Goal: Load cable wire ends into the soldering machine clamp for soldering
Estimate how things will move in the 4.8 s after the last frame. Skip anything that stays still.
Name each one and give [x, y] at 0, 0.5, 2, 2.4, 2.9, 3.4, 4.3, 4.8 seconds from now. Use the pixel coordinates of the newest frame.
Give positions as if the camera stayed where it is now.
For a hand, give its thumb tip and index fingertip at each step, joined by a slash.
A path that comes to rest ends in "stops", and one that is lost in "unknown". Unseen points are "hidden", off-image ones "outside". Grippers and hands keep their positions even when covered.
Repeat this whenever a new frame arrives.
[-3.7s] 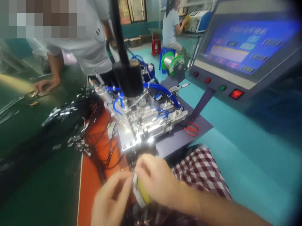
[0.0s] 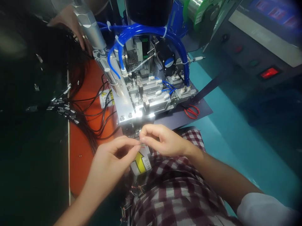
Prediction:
black cable with stripped colored wire ends: [140, 144] [138, 140] [135, 140] [137, 138] [138, 139] [137, 139] [140, 131] [140, 131]
left hand: [141, 147]/[141, 147] [139, 143]/[136, 145] [138, 143]/[134, 145] [139, 141]/[135, 144] [139, 140]/[135, 144] [139, 142]/[136, 145] [131, 139]/[139, 134] [132, 140]/[138, 133]
right hand: [140, 141]/[145, 145] [139, 137]/[141, 141] [137, 140]/[141, 141] [140, 137]/[141, 142] [141, 140]/[144, 142] [139, 139]/[144, 143] [143, 129]/[146, 134] [142, 129]/[146, 134]

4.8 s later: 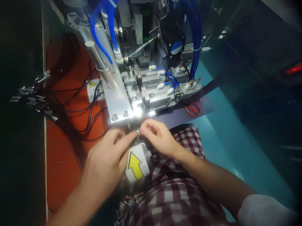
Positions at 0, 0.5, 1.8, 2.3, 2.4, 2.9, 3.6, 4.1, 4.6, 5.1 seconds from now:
right hand: [140, 129]/[144, 135] [140, 129]/[144, 135] [142, 128]/[145, 135] [144, 132]/[145, 134] [144, 132]/[145, 134] [146, 130]/[146, 133] [143, 136]/[145, 135] [145, 131]/[144, 135] stops

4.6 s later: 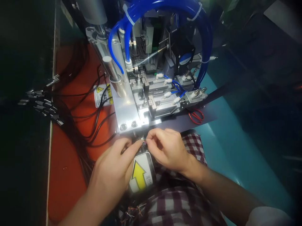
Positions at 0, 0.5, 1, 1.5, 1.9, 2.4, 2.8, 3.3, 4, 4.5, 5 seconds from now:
left hand: [131, 152]/[139, 143] [131, 152]/[139, 143] [130, 152]/[139, 143] [131, 151]/[139, 143] [132, 151]/[140, 143] [131, 151]/[138, 143] [131, 151]/[139, 143] [133, 150]/[140, 142] [132, 150]/[139, 142] [127, 152]/[137, 144] [124, 153]/[137, 143]
right hand: [150, 139]/[149, 143] [150, 138]/[150, 143] [150, 138]/[150, 142] [145, 138]/[148, 142] [145, 138]/[149, 144] [150, 143]/[151, 148] [153, 138]/[153, 142] [143, 136]/[145, 140] [148, 131]/[148, 143] [146, 137]/[149, 142] [148, 132]/[148, 141]

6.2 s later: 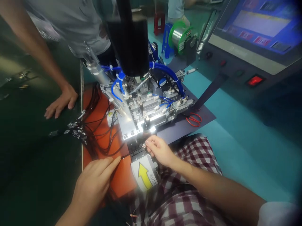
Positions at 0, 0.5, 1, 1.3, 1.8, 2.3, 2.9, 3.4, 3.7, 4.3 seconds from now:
black cable with stripped colored wire ends: [129, 155] [128, 157] [126, 159] [124, 160] [125, 160] [126, 159] [129, 161] [124, 162] [120, 144] [120, 144]
right hand: [144, 142]/[149, 148] [141, 142]/[146, 146] [149, 140]/[157, 148] [176, 156]/[180, 160] [169, 167]/[175, 169] unknown

